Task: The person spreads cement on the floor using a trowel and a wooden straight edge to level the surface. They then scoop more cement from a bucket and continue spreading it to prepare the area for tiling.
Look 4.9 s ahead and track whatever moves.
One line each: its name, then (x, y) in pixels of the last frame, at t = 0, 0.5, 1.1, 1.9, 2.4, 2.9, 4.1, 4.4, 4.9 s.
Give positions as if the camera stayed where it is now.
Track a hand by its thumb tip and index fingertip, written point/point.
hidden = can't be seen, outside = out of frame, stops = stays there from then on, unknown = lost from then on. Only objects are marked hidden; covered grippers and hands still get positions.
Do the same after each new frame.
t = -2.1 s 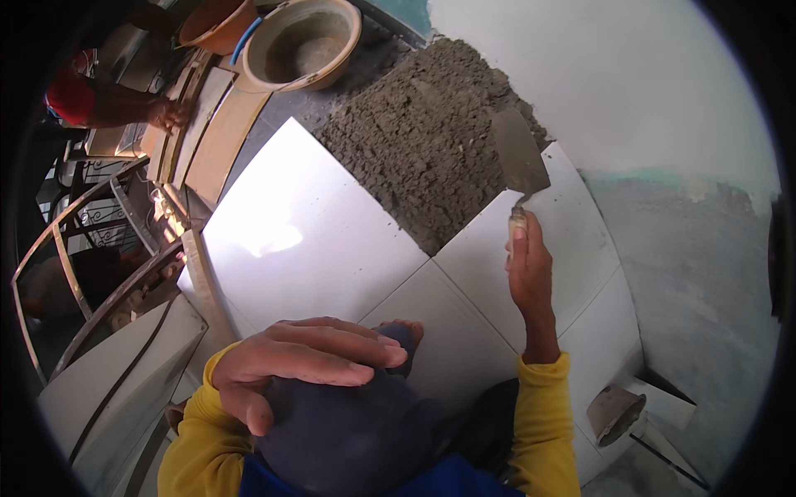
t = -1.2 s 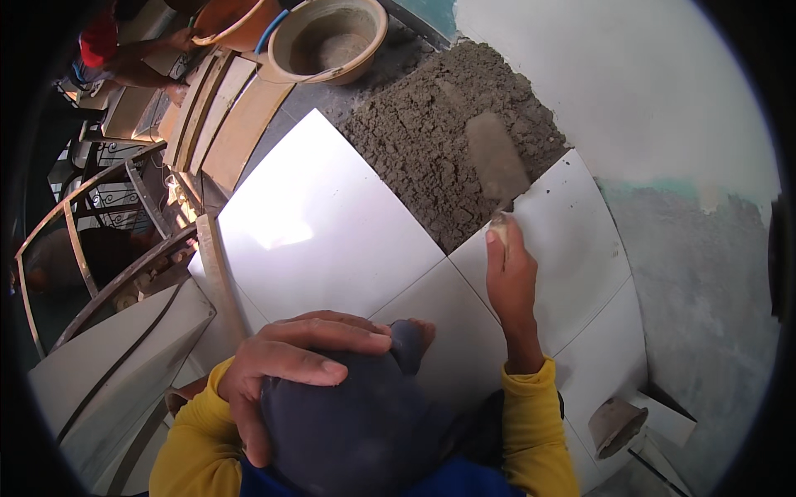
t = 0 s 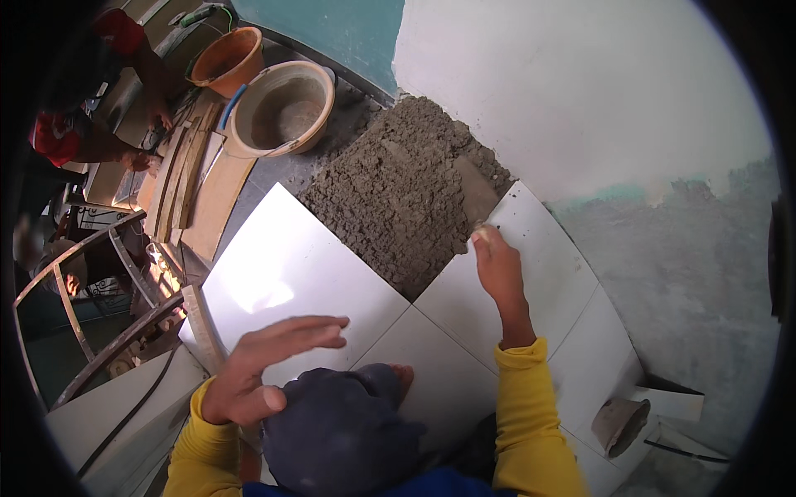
metal trowel with wooden handle: (479, 207) (482, 224) (486, 213) (499, 202) (490, 176) (494, 164) (505, 236) (471, 259) (464, 277)
left hand: (272, 418)/(342, 335) (341, 492)/(368, 426) (337, 495)/(371, 434) (329, 481)/(372, 431) (337, 467)/(382, 423) (334, 462)/(378, 423) (337, 496)/(380, 441) outside/(366, 447) (330, 494)/(376, 446)
right hand: (479, 234)/(489, 225) (483, 248)/(474, 250) (473, 232)/(472, 237) (474, 224)/(480, 221) (485, 192)/(496, 178) (495, 190)/(503, 177) (511, 248)/(499, 257) (485, 265)/(477, 281) (479, 284)/(472, 302)

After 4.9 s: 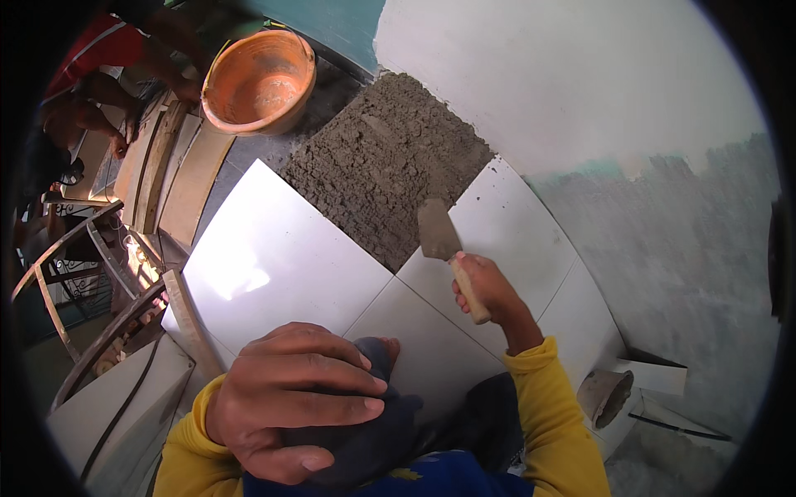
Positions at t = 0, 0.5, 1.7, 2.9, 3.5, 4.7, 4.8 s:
metal trowel with wooden handle: (445, 247) (430, 259) (435, 229) (395, 155) (431, 155) (441, 156) (466, 166)
left hand: (334, 466)/(376, 410) (332, 480)/(373, 427) (326, 493)/(367, 440) (302, 425)/(352, 383) (288, 400)/(342, 366) stops
right hand: (461, 254)/(454, 272) (444, 264)/(442, 281) (439, 253)/(439, 251) (381, 163)/(382, 169) (437, 164)/(423, 167) (444, 169)/(448, 182) (467, 175)/(469, 189)

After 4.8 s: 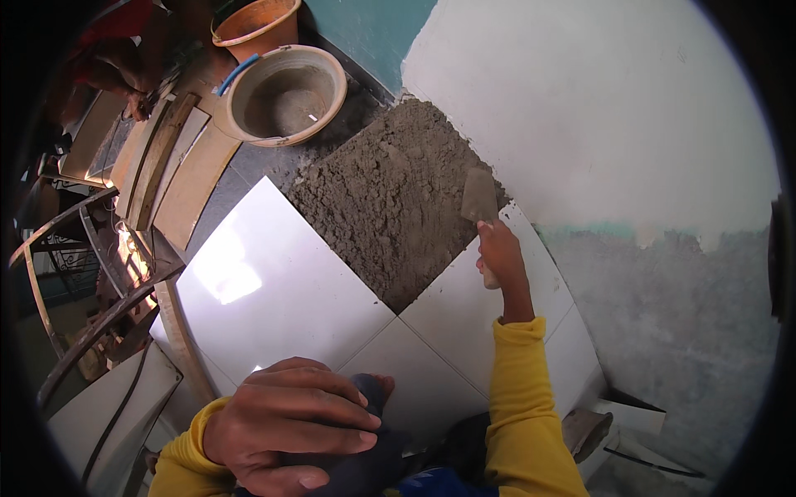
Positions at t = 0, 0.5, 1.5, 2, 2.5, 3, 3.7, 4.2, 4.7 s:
metal trowel with wooden handle: (480, 211) (437, 171) (448, 126) (498, 187) (494, 230) (452, 199) (416, 204) (402, 179) (377, 227)
left hand: (332, 485)/(372, 447) (331, 470)/(372, 435) (353, 458)/(380, 420) (356, 458)/(389, 421) (376, 494)/(408, 448) (352, 480)/(393, 443) (340, 454)/(379, 420) (347, 460)/(381, 425) (353, 461)/(387, 425)
right hand: (481, 221)/(480, 234) (443, 172)/(434, 184) (449, 163)/(457, 149) (495, 220)/(504, 211) (503, 239)/(489, 247) (462, 203)/(449, 217) (425, 212)/(412, 225) (419, 195)/(433, 193) (393, 229)/(407, 238)

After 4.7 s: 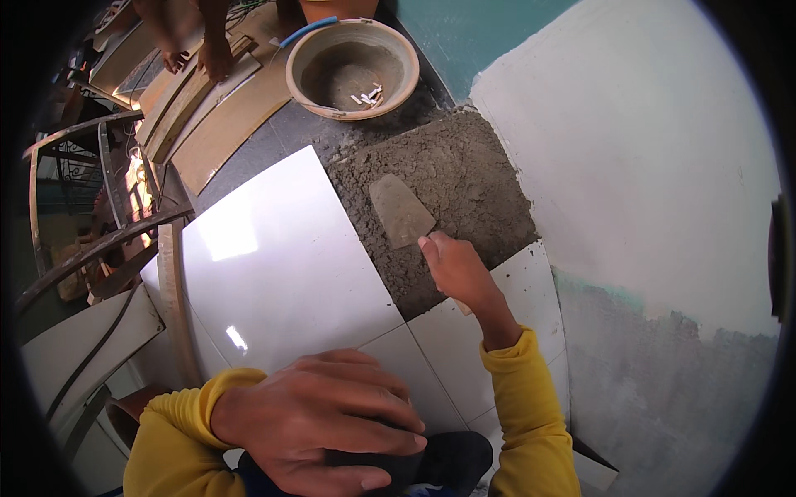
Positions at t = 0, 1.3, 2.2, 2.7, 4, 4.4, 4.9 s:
metal trowel with wooden handle: (412, 229) (452, 282) (450, 209) (440, 207) (424, 291) (363, 239) (410, 202)
left hand: (382, 479)/(418, 445) outside/(415, 483) outside/(413, 472) outside/(415, 474) (313, 347)/(357, 337) (352, 125)/(353, 146) (357, 128)/(355, 152)
right hand: (429, 235)/(437, 247) (451, 311)/(462, 313) (436, 238)/(447, 240) (424, 242)/(436, 240) (433, 309)/(427, 320) (370, 259)/(368, 272) (440, 210)/(451, 203)

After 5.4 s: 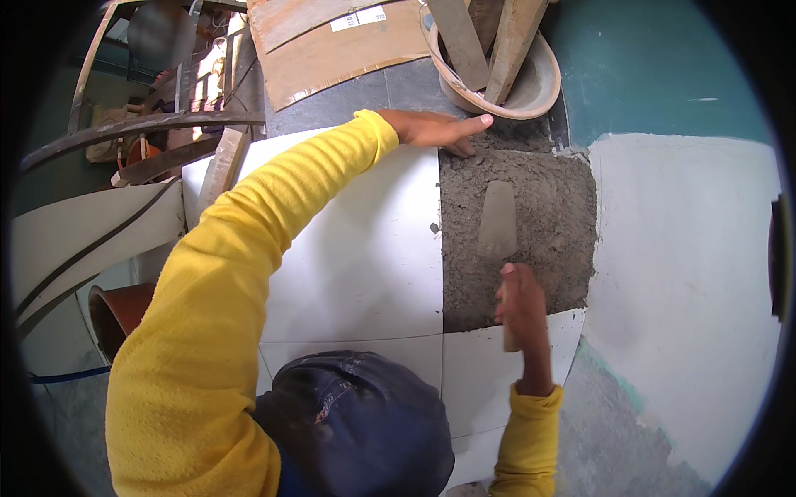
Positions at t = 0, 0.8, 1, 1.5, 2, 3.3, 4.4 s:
metal trowel with wooden handle: (500, 244) (476, 219) (478, 234) (497, 328) (449, 276) (459, 344) (474, 325)
left hand: (494, 124)/(469, 133) (494, 101)/(475, 124) (495, 117)/(472, 131) (417, 86)/(443, 84) (274, 295)/(341, 277) outside/(460, 449) outside
right hand: (508, 262)/(505, 273) (470, 251)/(482, 255) (465, 267)/(479, 273) (477, 357)/(487, 353) (436, 312)/(450, 307) (438, 360)/(439, 354) (463, 361)/(476, 357)

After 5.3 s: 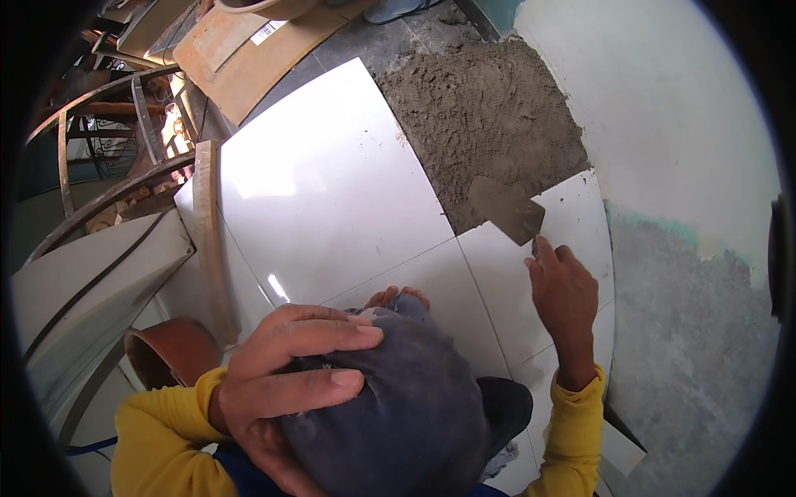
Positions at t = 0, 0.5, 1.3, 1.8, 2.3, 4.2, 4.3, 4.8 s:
metal trowel with wooden handle: (520, 222) (505, 217) (497, 199) (516, 230) (506, 206) (493, 199) (485, 203) (485, 142)
left hand: outside/(362, 374) outside/(359, 368) outside/(353, 363) outside/(349, 352) outside/(357, 313) (306, 496)/(342, 320) outside/(346, 321) (338, 478)/(365, 307)
right hand: (530, 264)/(541, 245) (524, 248)/(535, 241) (509, 233)/(518, 220) (536, 256)/(549, 247) (534, 215)/(540, 208) (516, 219)/(524, 217) (506, 227)/(515, 223) (498, 167)/(511, 171)

